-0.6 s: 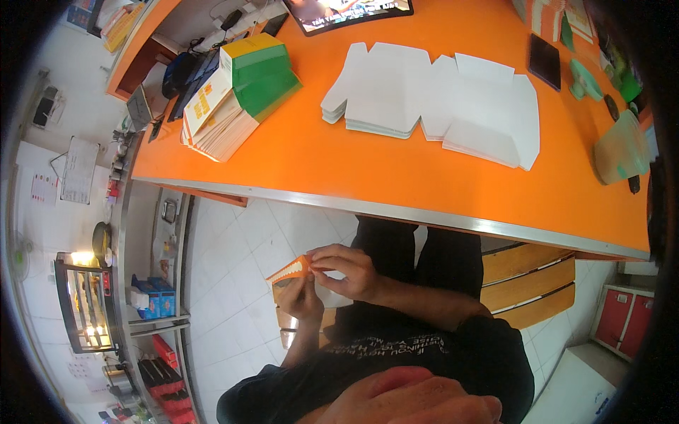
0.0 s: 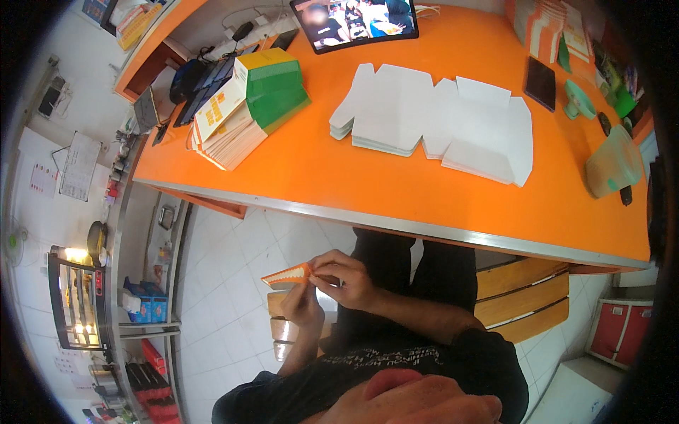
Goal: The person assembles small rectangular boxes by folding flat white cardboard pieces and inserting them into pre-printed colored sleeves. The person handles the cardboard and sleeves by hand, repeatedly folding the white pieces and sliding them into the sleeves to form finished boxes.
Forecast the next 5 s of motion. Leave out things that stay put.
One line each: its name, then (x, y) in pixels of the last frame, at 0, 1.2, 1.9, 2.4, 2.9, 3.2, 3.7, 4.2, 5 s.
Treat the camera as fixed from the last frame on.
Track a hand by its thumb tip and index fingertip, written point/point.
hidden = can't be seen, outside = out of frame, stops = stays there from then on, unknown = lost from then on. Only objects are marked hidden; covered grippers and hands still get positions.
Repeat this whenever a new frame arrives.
printed cardboard food box: (300, 284) (316, 294) (299, 293) (273, 216) (239, 89) (255, 104) (259, 108) (234, 104) (234, 104)
printed cardboard food box: (437, 114) (437, 114) (437, 114) (437, 114) (437, 114) (437, 114) (437, 114) (441, 108) (307, 292)
left hand: (308, 279)/(308, 275) (296, 287)/(297, 278) (248, 310)/(223, 299) (293, 267)/(261, 253) (207, 107)/(174, 96) (264, 143)/(244, 102) (261, 151)/(242, 110) (234, 152)/(207, 125) (356, 276)/(352, 252)
right hand: (313, 280)/(314, 274) (315, 277)/(312, 266) (307, 304)/(332, 247) (284, 231)/(282, 183) (256, 87)/(270, 57) (254, 122)/(256, 82) (484, 169)/(483, 121) (501, 119)/(505, 126) (389, 270)/(384, 251)

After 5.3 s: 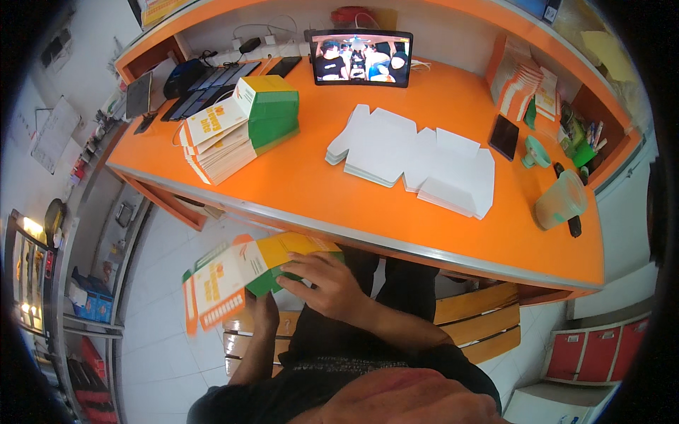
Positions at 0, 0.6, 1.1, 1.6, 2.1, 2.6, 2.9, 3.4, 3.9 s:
printed cardboard food box: (255, 270) (254, 293) (259, 287) (250, 266) (246, 263) (254, 265) (258, 268) (250, 275) (261, 274)
left hand: (257, 280)/(251, 262) (267, 288)/(245, 275) (270, 288)/(252, 271) (280, 288)/(269, 269) (242, 278)/(241, 270) (267, 277)/(262, 266) (262, 275)/(268, 272) (278, 283)/(273, 271) (234, 268)/(247, 262)
right hand: (298, 285)/(289, 283) (291, 279)/(290, 272) (291, 283)/(292, 276) (289, 285)/(282, 272) (288, 281)/(287, 261) (292, 284)/(288, 266) (289, 285)/(286, 270) (285, 288)/(282, 283) (297, 281)/(285, 261)

